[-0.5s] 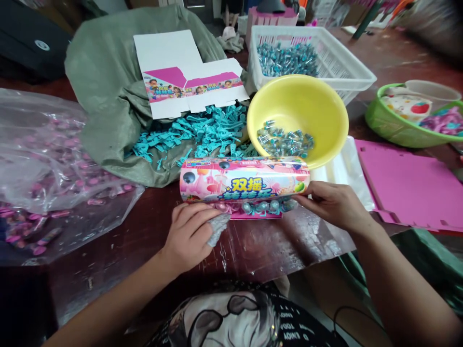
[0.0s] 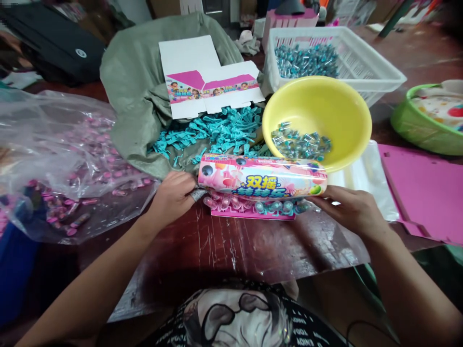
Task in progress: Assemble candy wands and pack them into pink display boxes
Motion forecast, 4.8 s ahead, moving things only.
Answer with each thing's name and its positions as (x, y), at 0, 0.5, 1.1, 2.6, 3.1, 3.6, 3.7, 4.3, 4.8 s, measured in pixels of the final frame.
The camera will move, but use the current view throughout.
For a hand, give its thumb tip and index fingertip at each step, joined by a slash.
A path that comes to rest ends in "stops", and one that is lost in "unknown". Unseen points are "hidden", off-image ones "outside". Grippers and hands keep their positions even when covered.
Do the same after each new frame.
pink candy display box: (259, 187) (258, 184) (258, 188) (258, 191) (253, 190) (253, 190) (240, 196) (231, 201) (230, 198)
right hand: (313, 200)/(310, 197) (312, 198)/(317, 198) (318, 205)/(308, 200) (306, 211)/(301, 210) (364, 189)/(324, 172) (308, 185)/(290, 154) (269, 190)/(257, 162) (244, 200)/(242, 172) (374, 162)/(387, 153)

